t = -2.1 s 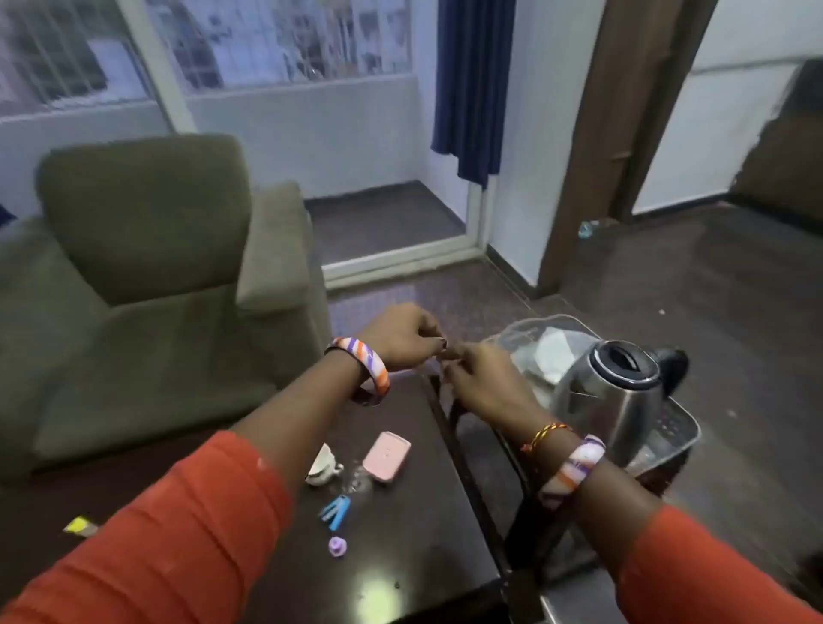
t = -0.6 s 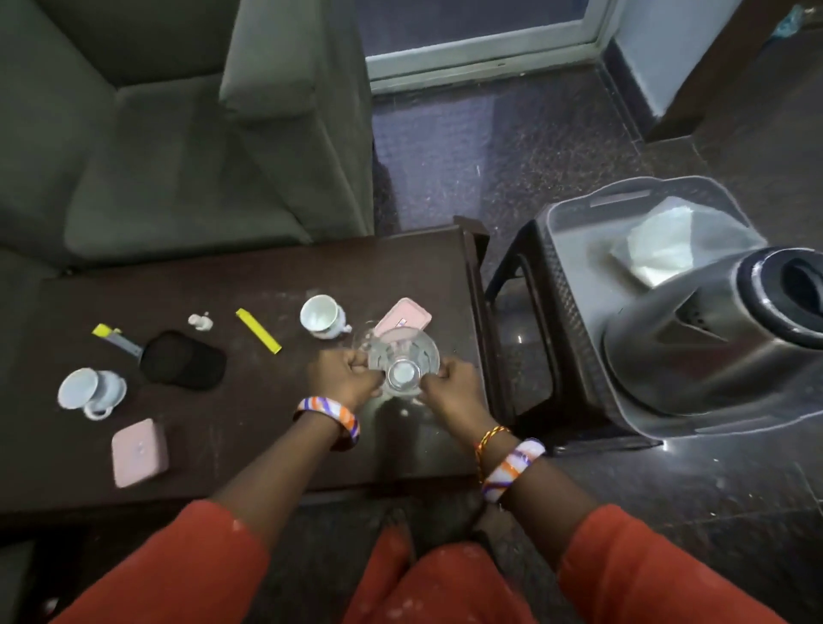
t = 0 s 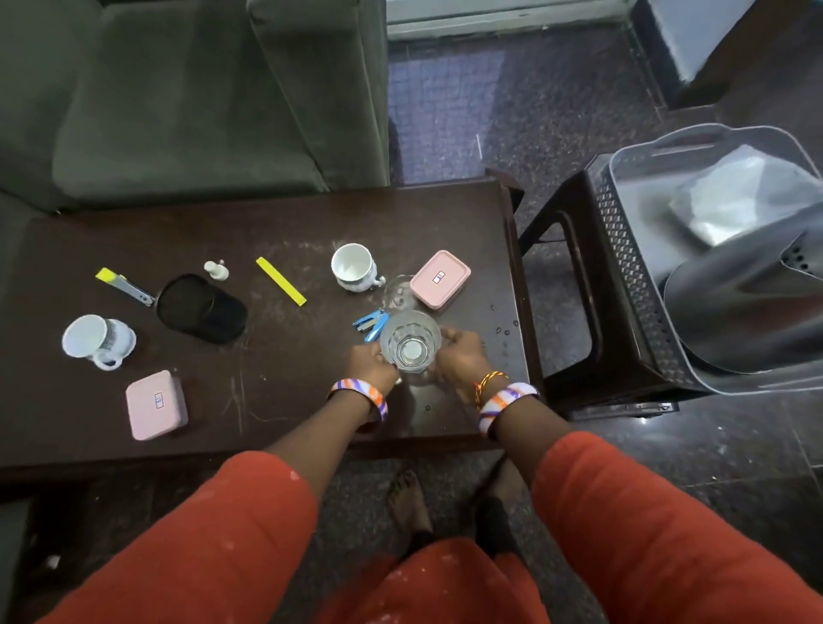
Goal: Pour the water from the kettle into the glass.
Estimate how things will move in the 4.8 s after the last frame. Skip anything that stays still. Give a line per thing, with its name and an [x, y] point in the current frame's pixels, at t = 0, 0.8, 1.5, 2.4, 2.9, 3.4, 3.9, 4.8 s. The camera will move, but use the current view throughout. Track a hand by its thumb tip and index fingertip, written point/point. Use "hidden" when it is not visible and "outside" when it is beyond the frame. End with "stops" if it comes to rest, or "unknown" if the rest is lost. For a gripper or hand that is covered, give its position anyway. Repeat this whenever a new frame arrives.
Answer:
clear drinking glass: [411, 342] hidden hidden [437, 365] [409, 359] [400, 348] stops
steel electric kettle: [752, 302] [752, 302] [748, 298] [676, 228] [515, 379] [513, 371] [514, 369] [524, 366]
left hand: [395, 371]/[405, 360] outside outside [457, 278]/[436, 241] [416, 389]/[388, 343] [391, 394]/[375, 338] [381, 396]/[379, 338] [379, 391]/[379, 338]
right hand: [430, 359]/[422, 343] outside outside outside [528, 360]/[560, 343] [465, 353]/[519, 325] [452, 352]/[494, 315] [459, 342]/[498, 305]

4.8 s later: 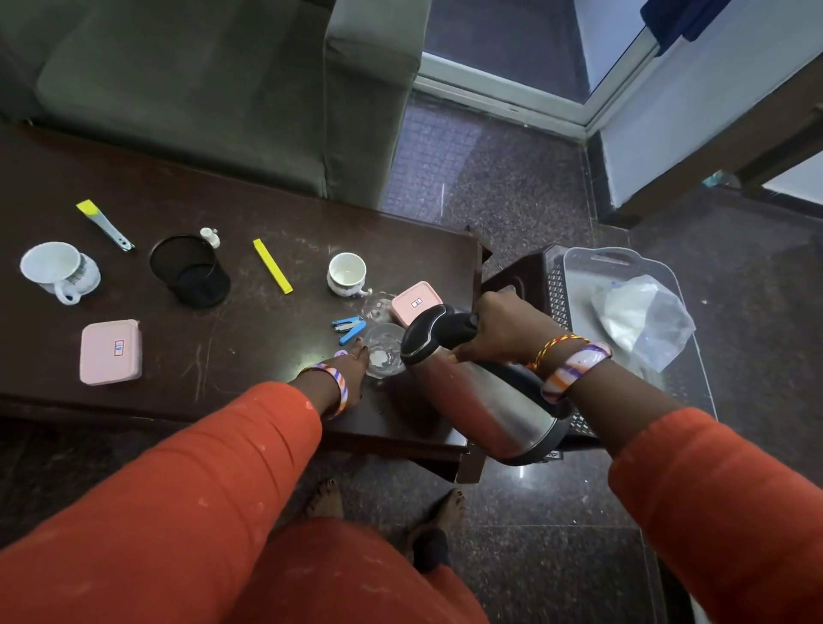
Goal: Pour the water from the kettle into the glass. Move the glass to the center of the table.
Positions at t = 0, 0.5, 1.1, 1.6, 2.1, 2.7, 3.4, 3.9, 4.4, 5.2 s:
clear drinking glass: [382, 350] [383, 351] [382, 351] [382, 351] [383, 350] [382, 351] [390, 355] [406, 362] stops
steel electric kettle: [478, 389] [483, 388] [481, 388] [477, 383] [481, 381] [481, 378] [487, 367] [637, 357] [672, 371] [615, 371]
left hand: [354, 385]/[361, 340] [352, 387]/[362, 342] [340, 390]/[363, 347] [341, 384]/[365, 347] [340, 386]/[363, 346] [343, 386]/[366, 345] [379, 361]/[374, 350] [602, 351]/[625, 330] [702, 359]/[721, 367] [635, 368]/[647, 376]
right hand: [448, 356]/[487, 335] [447, 358]/[486, 333] [441, 356]/[469, 328] [438, 354]/[463, 321] [442, 352]/[463, 320] [445, 350]/[465, 318] [512, 358]/[543, 345] [775, 379]/[805, 371] [816, 406]/[820, 383] [744, 399]/[736, 372]

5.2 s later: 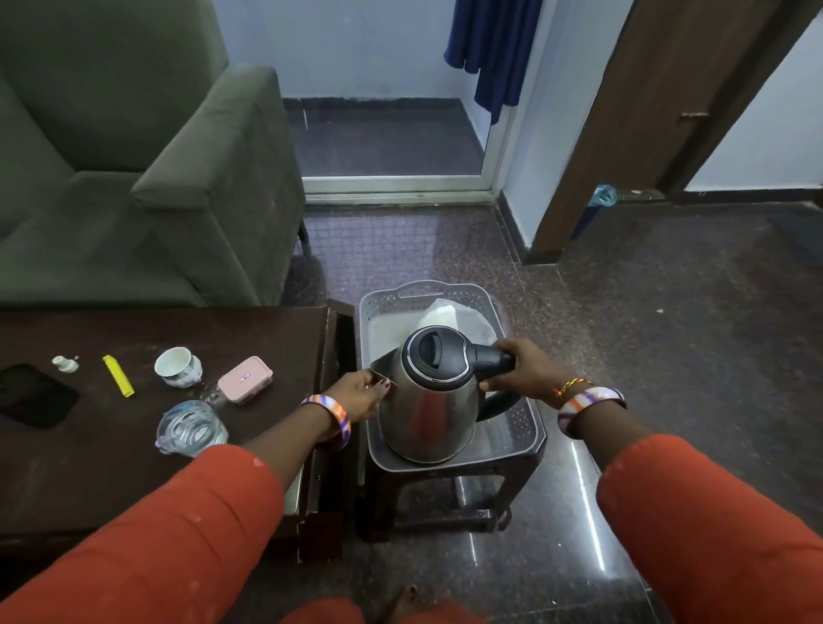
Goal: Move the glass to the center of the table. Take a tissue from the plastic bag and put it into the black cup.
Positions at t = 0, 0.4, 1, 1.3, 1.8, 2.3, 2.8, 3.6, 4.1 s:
clear drinking glass: [192, 430] [192, 430] [192, 430] [192, 430] [176, 422] [169, 411] [59, 393] [53, 383] [54, 390]
left hand: [386, 385]/[389, 390] [374, 410]/[367, 427] [226, 484]/[238, 470] [175, 479]/[190, 475] [160, 437]/[173, 442] [133, 425]/[146, 434] [43, 417]/[42, 417] [45, 403]/[42, 407] [127, 311]/[116, 327]
right hand: [485, 389]/[486, 364] [487, 358]/[475, 323] [255, 447]/[244, 437] [223, 473]/[208, 465] [195, 419]/[192, 421] [192, 405]/[190, 410] [91, 384]/[68, 396] [87, 369]/[93, 370] [122, 311]/[125, 320]

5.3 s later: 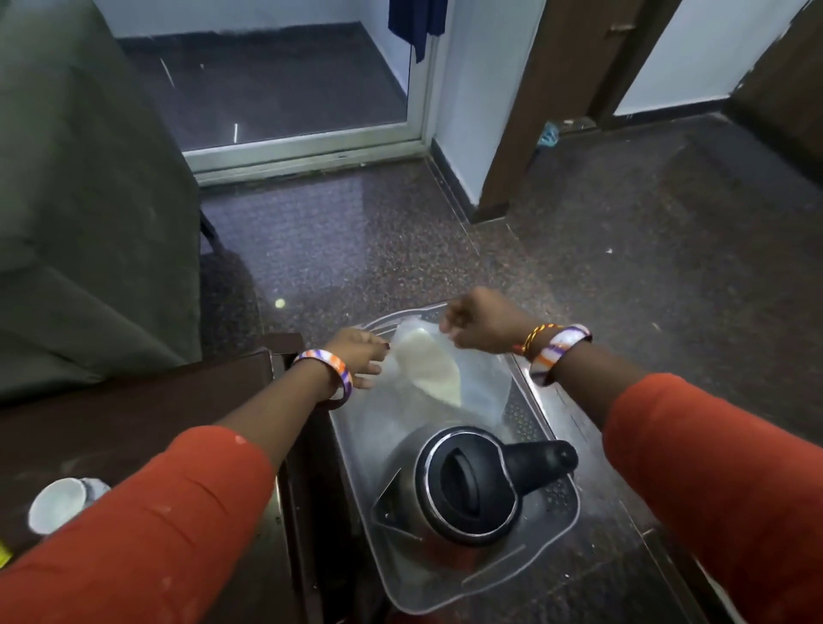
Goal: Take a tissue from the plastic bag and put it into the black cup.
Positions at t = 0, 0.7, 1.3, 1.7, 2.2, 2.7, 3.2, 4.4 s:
clear plastic zip bag: [437, 364] outside outside outside outside outside outside outside
white tissue: [431, 364] outside outside outside outside hidden hidden outside
left hand: [388, 350]/[392, 350] outside/[54, 408] outside outside unknown
right hand: [462, 336]/[445, 330] outside outside outside outside unknown

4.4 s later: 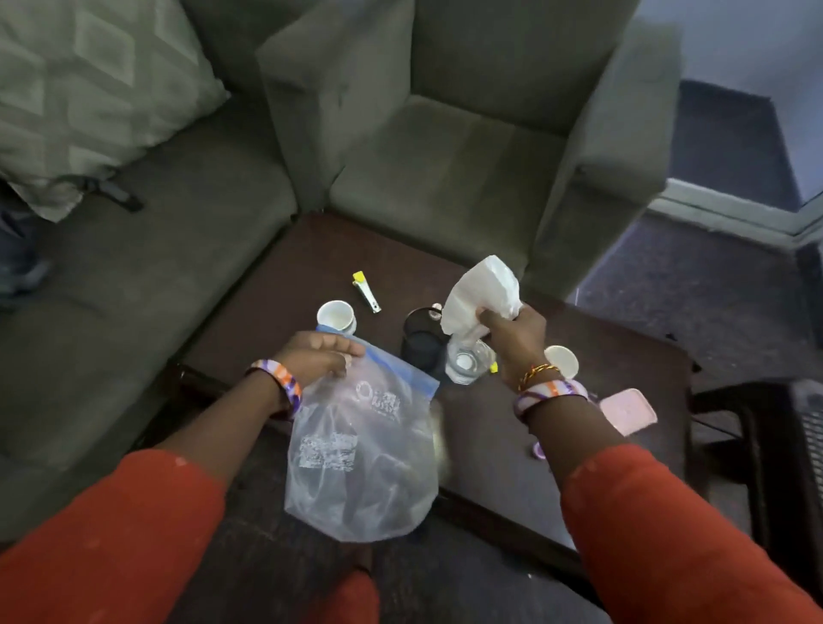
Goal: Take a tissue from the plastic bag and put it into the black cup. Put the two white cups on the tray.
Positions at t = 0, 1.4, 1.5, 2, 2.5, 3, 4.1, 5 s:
clear plastic zip bag: [364, 440] [468, 408] [495, 427] [755, 550] outside [760, 507] [627, 480] [627, 480]
white tissue: [481, 296] hidden hidden [431, 318] stops
left hand: [340, 370]/[363, 354] [448, 384]/[440, 360] [471, 417]/[481, 402] [699, 468]/[739, 478] outside [714, 475]/[681, 459] [520, 497]/[516, 487] [352, 329]/[349, 295]
right hand: [477, 316]/[480, 307] [538, 387]/[541, 393] [570, 415]/[555, 416] outside outside [785, 560]/[785, 559] [561, 513]/[565, 521] [355, 372]/[354, 363]

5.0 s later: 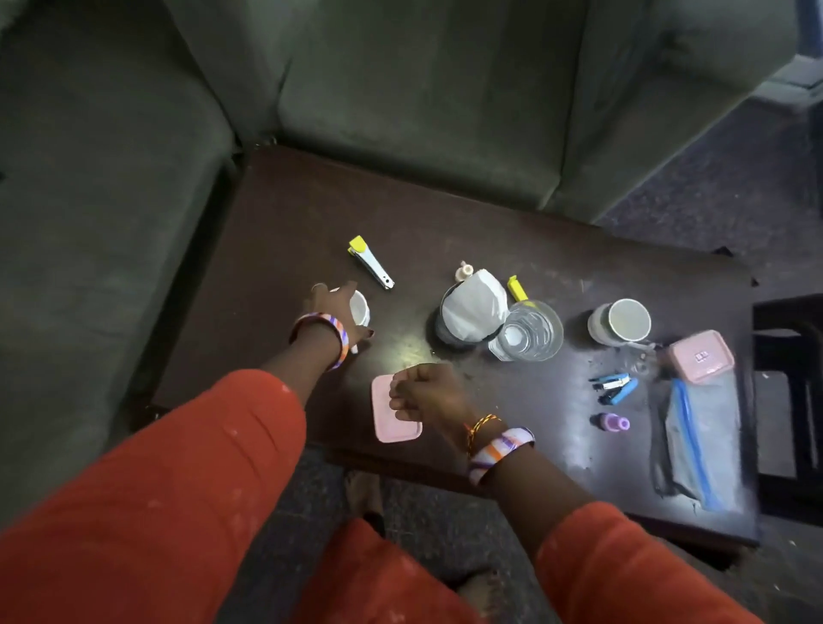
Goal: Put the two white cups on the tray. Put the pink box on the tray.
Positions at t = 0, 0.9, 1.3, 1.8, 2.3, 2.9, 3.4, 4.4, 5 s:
white cup: [354, 310] [644, 258] [792, 296] outside outside outside outside hidden hidden
white cup: [621, 323] [618, 320] [795, 355] outside outside outside outside hidden hidden
pink lidded box: [701, 356] [701, 356] [701, 356] [701, 356] [701, 356] [701, 356] [663, 369] [559, 404] hidden
left hand: [372, 328]/[354, 279] [657, 280]/[654, 225] [796, 327]/[792, 258] outside outside outside outside [426, 412]/[381, 439] [418, 408]/[389, 406]
right hand: [396, 394]/[396, 389] [624, 332]/[606, 299] [785, 361]/[781, 316] outside outside outside outside [569, 444]/[543, 361] [412, 453]/[418, 384]

